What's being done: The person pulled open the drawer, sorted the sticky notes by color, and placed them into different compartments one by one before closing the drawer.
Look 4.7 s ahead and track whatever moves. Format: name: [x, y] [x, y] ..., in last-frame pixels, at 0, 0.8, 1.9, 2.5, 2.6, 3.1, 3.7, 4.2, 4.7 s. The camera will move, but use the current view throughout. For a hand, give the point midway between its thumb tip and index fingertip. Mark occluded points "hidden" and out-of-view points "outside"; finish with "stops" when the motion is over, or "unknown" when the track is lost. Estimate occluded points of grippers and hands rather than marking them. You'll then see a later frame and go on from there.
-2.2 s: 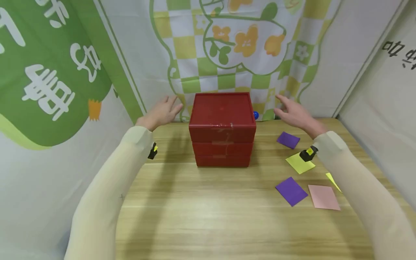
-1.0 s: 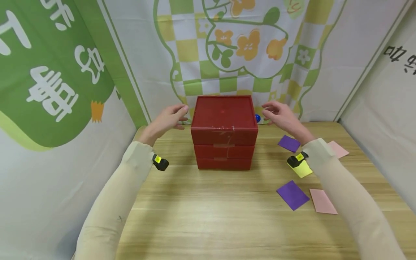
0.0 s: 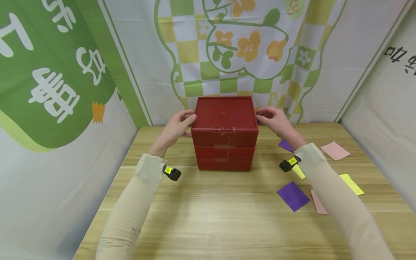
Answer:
red drawer with blue knob: [256, 119] [256, 119] [261, 123] [264, 124] [265, 123] [267, 124] [270, 124] [273, 124] [274, 124]
right hand: [250, 115] [248, 118] [257, 118] [263, 119] [265, 119] [268, 119] [273, 118] [278, 119] [280, 117]

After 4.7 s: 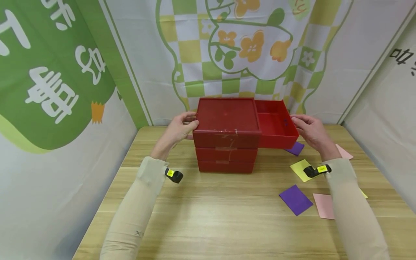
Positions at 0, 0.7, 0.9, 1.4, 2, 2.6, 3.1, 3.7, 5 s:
purple sticky note: [296, 149] [296, 149] [296, 149] [296, 149] [296, 149] [296, 149] [295, 152] [295, 151] [307, 135]
right hand: [284, 119] [283, 130] [283, 134] [288, 139] [289, 139] [287, 143] [290, 148] [291, 145] [300, 125]

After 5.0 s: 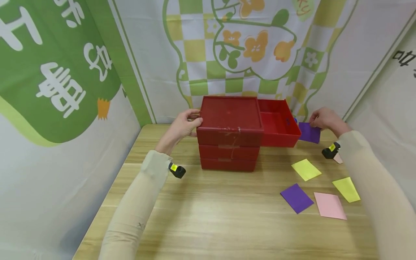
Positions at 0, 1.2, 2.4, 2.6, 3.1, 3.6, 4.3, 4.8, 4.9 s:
purple sticky note: [309, 133] [297, 91] [274, 110] [274, 112] [273, 115] [271, 122] stops
right hand: [303, 125] [292, 83] [267, 102] [267, 104] [266, 106] [270, 102] [274, 114] [278, 133] [279, 138]

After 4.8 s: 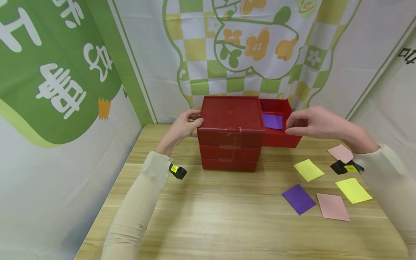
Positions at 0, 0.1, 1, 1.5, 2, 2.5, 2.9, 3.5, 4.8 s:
purple sticky note: [299, 199] [299, 199] [299, 199] [299, 199] [299, 199] [300, 202] [299, 202] [300, 204] [293, 193]
right hand: [280, 133] [281, 138] [278, 178] [275, 185] [277, 188] [278, 193] [277, 194] [277, 194] [280, 182]

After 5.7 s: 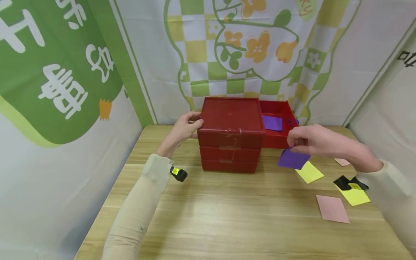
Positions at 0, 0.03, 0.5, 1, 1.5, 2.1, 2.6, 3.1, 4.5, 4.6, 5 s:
purple sticky note: [294, 159] [293, 157] [293, 135] [287, 119] [283, 123] [281, 129] [281, 131] [277, 132] stops
right hand: [286, 150] [285, 149] [286, 127] [279, 110] [274, 115] [268, 127] [267, 128] [265, 129] [286, 110] [287, 111] [288, 118]

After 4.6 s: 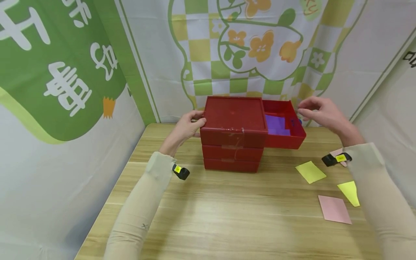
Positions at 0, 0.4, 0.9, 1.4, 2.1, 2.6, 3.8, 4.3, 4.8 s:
red drawer with blue knob: [283, 126] [283, 126] [284, 125] [284, 125] [282, 124] [274, 125] [266, 122] stops
right hand: [291, 111] [291, 118] [289, 121] [290, 120] [287, 119] [274, 120] [259, 120] [259, 120] [261, 115]

